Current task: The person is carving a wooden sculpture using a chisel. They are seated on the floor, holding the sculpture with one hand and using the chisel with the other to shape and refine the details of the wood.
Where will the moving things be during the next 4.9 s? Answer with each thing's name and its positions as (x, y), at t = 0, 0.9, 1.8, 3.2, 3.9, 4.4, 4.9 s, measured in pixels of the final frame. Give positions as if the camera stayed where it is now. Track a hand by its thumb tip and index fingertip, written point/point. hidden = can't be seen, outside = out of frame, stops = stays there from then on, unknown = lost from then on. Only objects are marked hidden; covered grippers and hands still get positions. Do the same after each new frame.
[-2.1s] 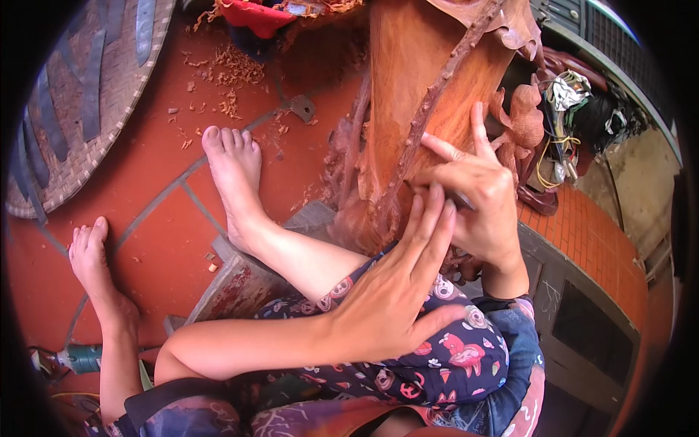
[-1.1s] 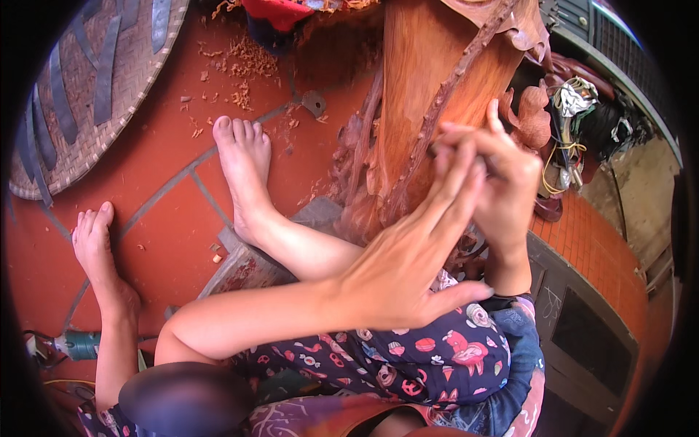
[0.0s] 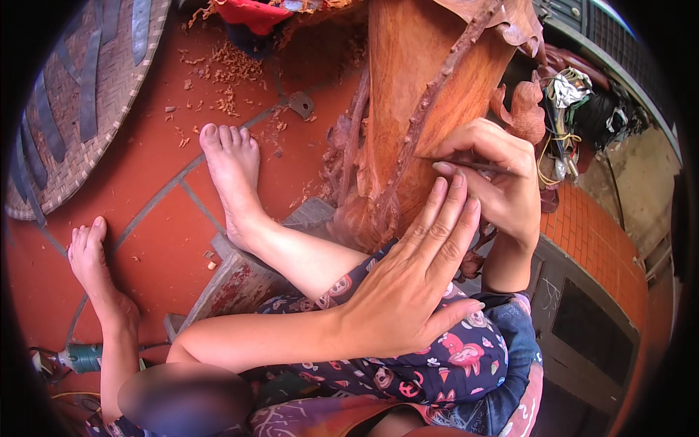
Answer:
flat steel carving blade with angled tip: (464, 164) (453, 141) (482, 179) (550, 164) (552, 130) (556, 114) (495, 131)
left hand: (464, 314)/(468, 208) (482, 280)/(462, 162) (467, 324)/(494, 234) (486, 337)/(520, 269) (401, 248)/(405, 215) (366, 181)/(416, 123) (443, 292)/(489, 232)
right hand: (444, 172)/(447, 158) (427, 160)/(429, 149) (462, 185)/(462, 165) (527, 167)/(536, 140) (526, 141)/(528, 138) (546, 139)/(539, 100) (472, 139)/(482, 131)

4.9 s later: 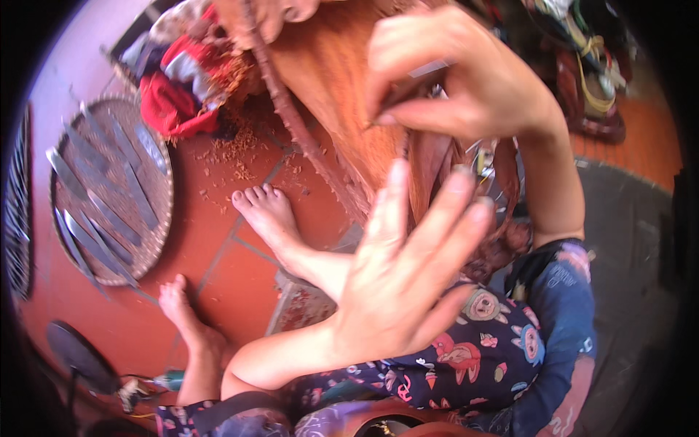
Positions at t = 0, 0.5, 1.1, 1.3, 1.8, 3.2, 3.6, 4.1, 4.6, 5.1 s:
flat steel carving blade with angled tip: (406, 87) (412, 104) (422, 114) (408, 65) (432, 92) (423, 97) (398, 65) (403, 64) (384, 23) (406, 108)
left hand: (449, 281)/(464, 199) (502, 244)/(406, 120) (491, 237)/(414, 120) (502, 207)/(411, 79) (474, 307)/(483, 235) (521, 226)/(394, 74) (511, 196)/(405, 54) (513, 194)/(419, 43) (515, 160)/(415, 10) (472, 267)/(422, 159)
right hand: (389, 112)/(386, 100) (399, 128)/(383, 111) (409, 115)/(390, 124) (394, 75)/(384, 65) (412, 103)/(388, 85) (398, 109)/(385, 103) (383, 75)/(365, 61) (377, 77)/(364, 61) (363, 29)/(360, 7) (377, 125)/(367, 115)

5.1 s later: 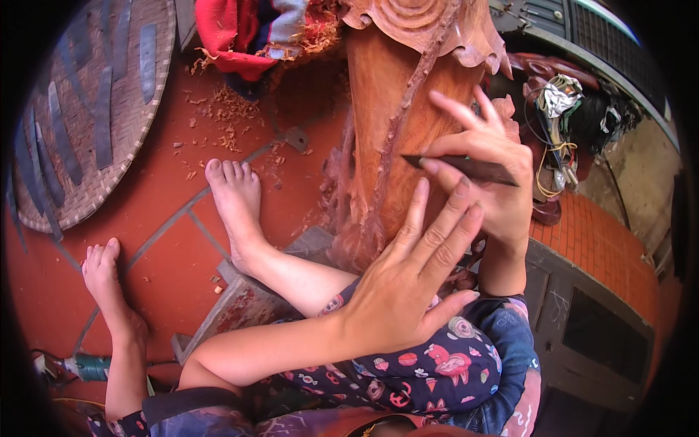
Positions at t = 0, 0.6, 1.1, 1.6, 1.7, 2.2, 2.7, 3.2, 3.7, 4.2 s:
flat steel carving blade with angled tip: (464, 167) (451, 144) (454, 154) (479, 115) (477, 139) (472, 132) (478, 144) (477, 124) (499, 166) (482, 173)
left hand: (457, 300)/(465, 213) (473, 247)/(449, 142) (488, 260)/(444, 123) (496, 246)/(451, 110) (496, 257)/(454, 115) (493, 257)/(446, 121) (495, 264)/(463, 121) (510, 247)/(463, 102) (441, 295)/(461, 227) (439, 302)/(458, 236)
right hand: (430, 166)/(429, 155) (432, 139)/(428, 133) (424, 133)/(417, 126) (440, 112)/(444, 101) (431, 121)/(433, 110) (436, 131)/(435, 113) (431, 130)/(430, 109) (440, 118)/(437, 95) (477, 146)/(486, 151) (454, 170)/(466, 161)

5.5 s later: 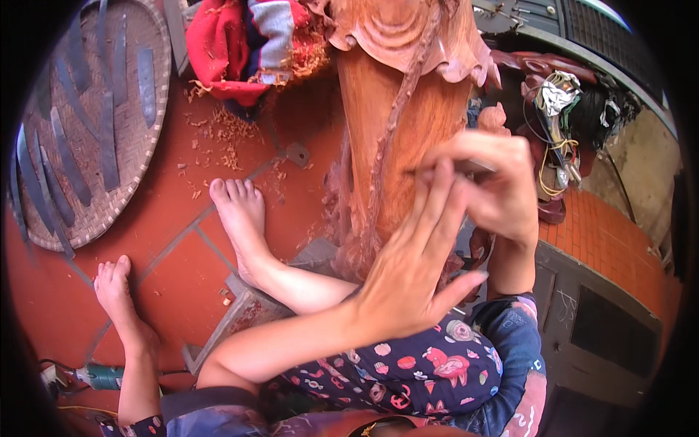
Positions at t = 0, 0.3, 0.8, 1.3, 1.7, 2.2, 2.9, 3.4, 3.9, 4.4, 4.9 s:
flat steel carving blade with angled tip: (459, 168) (508, 154) (519, 115) (519, 134) (558, 164) (586, 327) hidden (88, 156) (79, 148) (87, 146) (87, 146)
left hand: (492, 259)/(475, 146) (485, 284)/(505, 194) (459, 215)/(406, 130) (455, 189)/(411, 105) (453, 235)/(455, 178) (507, 279)/(497, 251) (56, 131)/(49, 134) (105, 174)/(94, 182) (89, 141)/(79, 152) outside outside
right hand: (446, 145)/(436, 134) (496, 148)/(490, 123) (511, 105)/(495, 87) (487, 129)/(490, 103) (530, 159)/(527, 142) (555, 324)/(567, 322) (560, 101)/(554, 66) (473, 58)/(461, 38) (469, 60)/(453, 29) (478, 57)/(449, 25) (486, 53)/(454, 25)

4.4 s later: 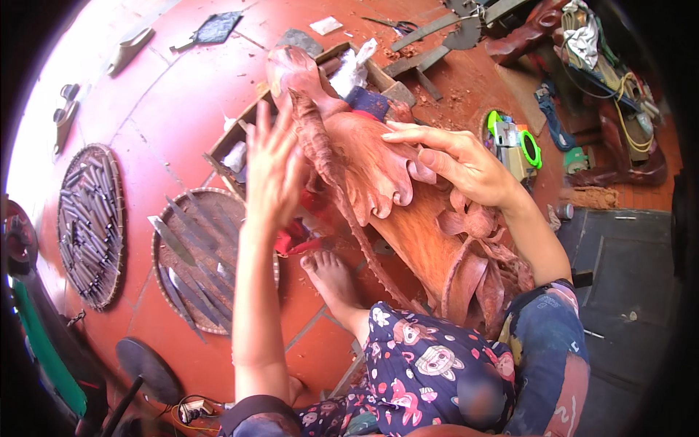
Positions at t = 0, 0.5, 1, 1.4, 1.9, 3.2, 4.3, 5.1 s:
left hand: (299, 145)/(303, 111) (248, 230)/(271, 209) (343, 287)/(342, 301) (349, 293)/(345, 295) (350, 295)/(345, 297) (345, 293)/(342, 293) (189, 298)/(191, 299) (201, 302)/(200, 307)
right hand: (418, 156)/(391, 136) (425, 143)/(395, 131) (422, 145)/(394, 129) (422, 145)/(396, 130) (427, 146)/(401, 131) (418, 148)/(393, 135) (439, 134)/(409, 124) (438, 135)/(406, 122)

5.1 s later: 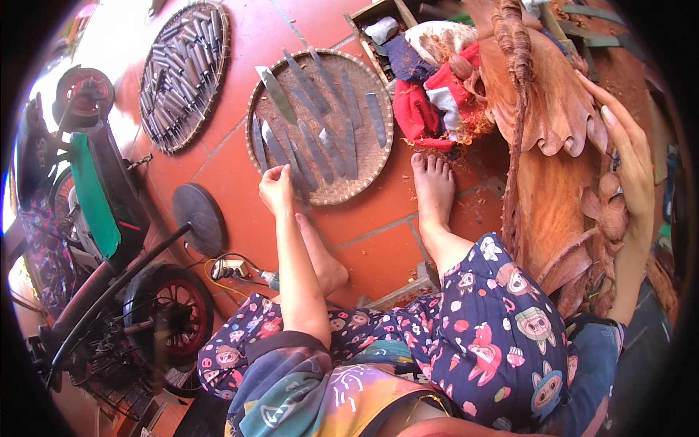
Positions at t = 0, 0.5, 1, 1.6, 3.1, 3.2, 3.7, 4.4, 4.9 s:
narrow steel carving blade: (303, 166) (303, 146) (304, 118) (587, 250) (303, 161) (304, 163) hidden hidden hidden
wide pointed steel carving blade: hidden hidden hidden hidden hidden hidden hidden (668, 214) (654, 135)
left hand: (286, 165)/(282, 169) (310, 176)/(297, 183) (325, 155)/(319, 170) (546, 273)/(546, 261) (313, 179)/(305, 179) (315, 182)/(307, 183) (313, 96)/(297, 99) (591, 341)/(613, 226) (538, 256)/(550, 152)
right hand: (611, 113)/(583, 81) (597, 108)/(573, 79) (618, 116)/(611, 66) (586, 310)/(574, 254) (556, 224)/(553, 187) (555, 225)/(553, 189) (551, 226)/(549, 194) unknown

